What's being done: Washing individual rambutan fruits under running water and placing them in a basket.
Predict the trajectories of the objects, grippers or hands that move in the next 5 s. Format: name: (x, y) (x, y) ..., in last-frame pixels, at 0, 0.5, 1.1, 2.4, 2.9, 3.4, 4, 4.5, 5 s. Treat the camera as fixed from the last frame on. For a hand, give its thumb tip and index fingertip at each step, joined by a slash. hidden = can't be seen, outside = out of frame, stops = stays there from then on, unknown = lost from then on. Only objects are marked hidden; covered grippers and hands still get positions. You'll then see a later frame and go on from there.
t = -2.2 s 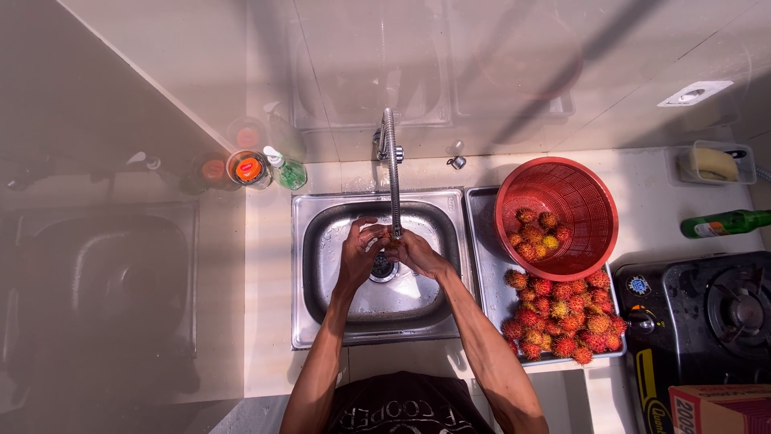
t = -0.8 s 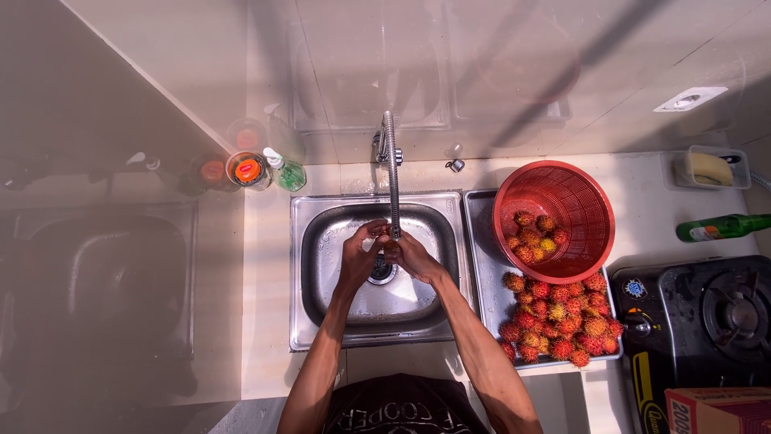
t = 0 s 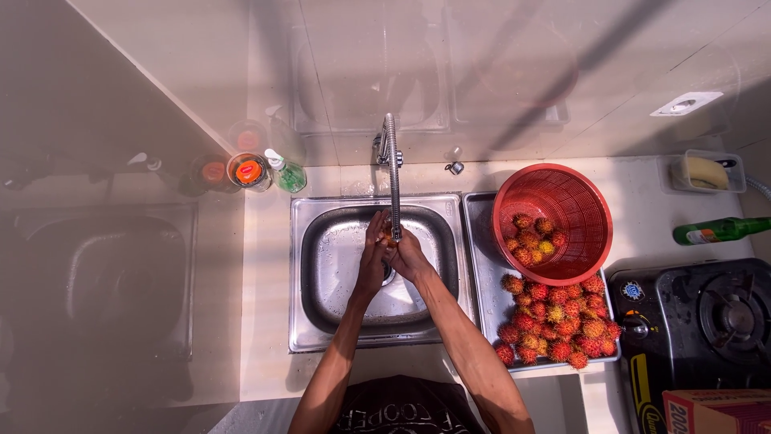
left hand: (385, 239)/(378, 212) (376, 235)/(380, 212) (387, 236)/(390, 219) (396, 225)/(396, 221) (387, 223)/(391, 224) (376, 218)/(393, 226) (390, 228)/(394, 212) (387, 227)/(395, 213) (388, 238)/(395, 216)
right hand: (390, 223)/(388, 235) (388, 223)/(377, 226) (402, 221)/(390, 234) (391, 253)/(396, 269) (390, 262)/(387, 264) (389, 240)/(395, 228) stops

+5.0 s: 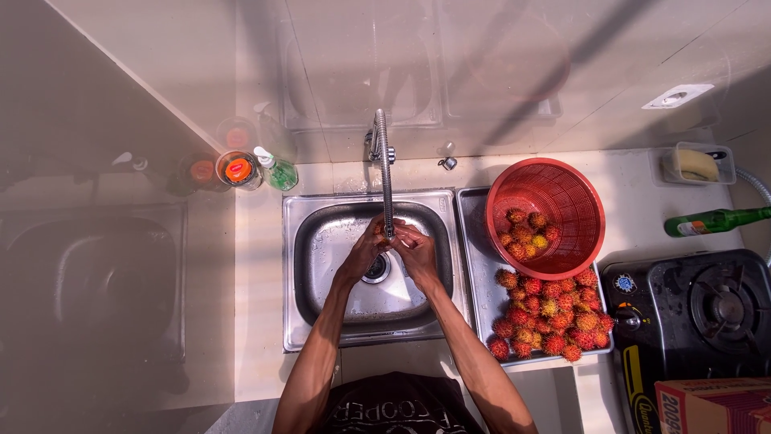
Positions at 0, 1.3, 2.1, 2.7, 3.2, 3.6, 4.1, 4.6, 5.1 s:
left hand: (382, 235)/(389, 213) (385, 235)/(395, 218) (380, 230)/(395, 213) (383, 236)/(395, 223) (374, 208)/(388, 231) (388, 238)/(388, 213) (389, 238)/(389, 212) (384, 235)/(394, 222) (383, 213)/(390, 219)
right hand: (388, 236)/(389, 224) (388, 240)/(390, 229) (389, 239)/(391, 223) (395, 233)/(392, 222) (380, 240)/(378, 227) (398, 230)/(391, 213) (391, 239)/(386, 218) (389, 242)/(387, 222) (387, 250)/(404, 220)

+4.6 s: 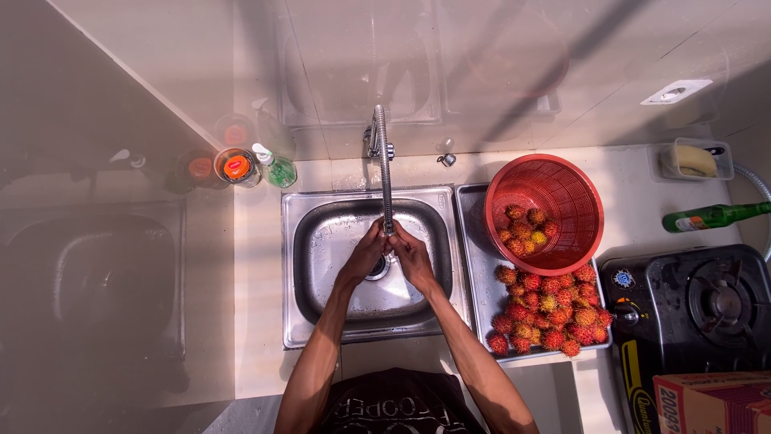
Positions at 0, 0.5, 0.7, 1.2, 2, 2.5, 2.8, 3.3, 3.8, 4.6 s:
orange-red rambutan: (388, 237) (389, 231) (383, 218) (389, 226) (380, 232) (386, 237) (388, 236) (399, 243) (414, 260) (438, 289)
left hand: (384, 232)/(393, 218) (383, 210)/(390, 216) (380, 201)/(392, 205) (382, 210)/(388, 203) (367, 230)/(367, 211) (375, 235)/(379, 215) (372, 249)/(366, 231) (384, 273)/(373, 256) (394, 253)/(390, 249) (368, 253)/(373, 257)
right hand: (389, 238)/(386, 218) (387, 247)/(404, 216) (391, 238)/(396, 214) (390, 236)/(402, 207) (378, 232)/(378, 246) (386, 223)/(380, 236) (395, 226)/(380, 228) (390, 250)/(400, 232) (404, 284)/(404, 263) (431, 292)/(425, 283)

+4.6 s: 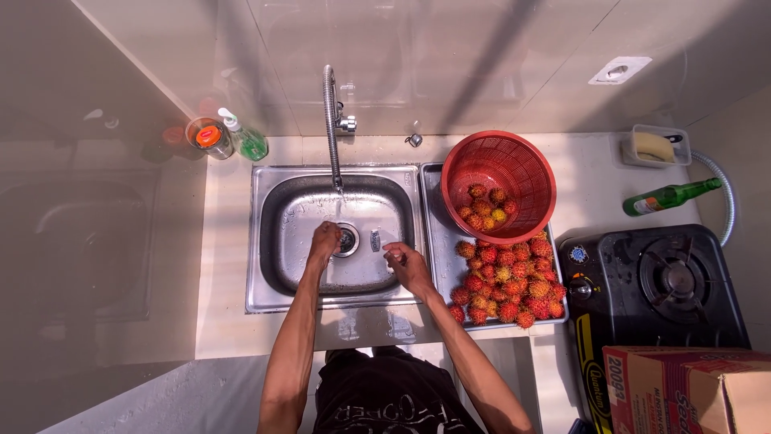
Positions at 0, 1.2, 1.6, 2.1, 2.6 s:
orange-red rambutan: (395, 254) (367, 223) (364, 218) (374, 216) (402, 199)
left hand: (336, 225)/(341, 230) (344, 259)/(349, 251) (345, 257)/(350, 249) (354, 257)/(358, 250) (358, 257)/(362, 252)
right hand: (387, 257)/(383, 249) (364, 203)/(366, 216) (372, 203)/(360, 211) (364, 213)/(371, 208) (396, 204)/(412, 201)

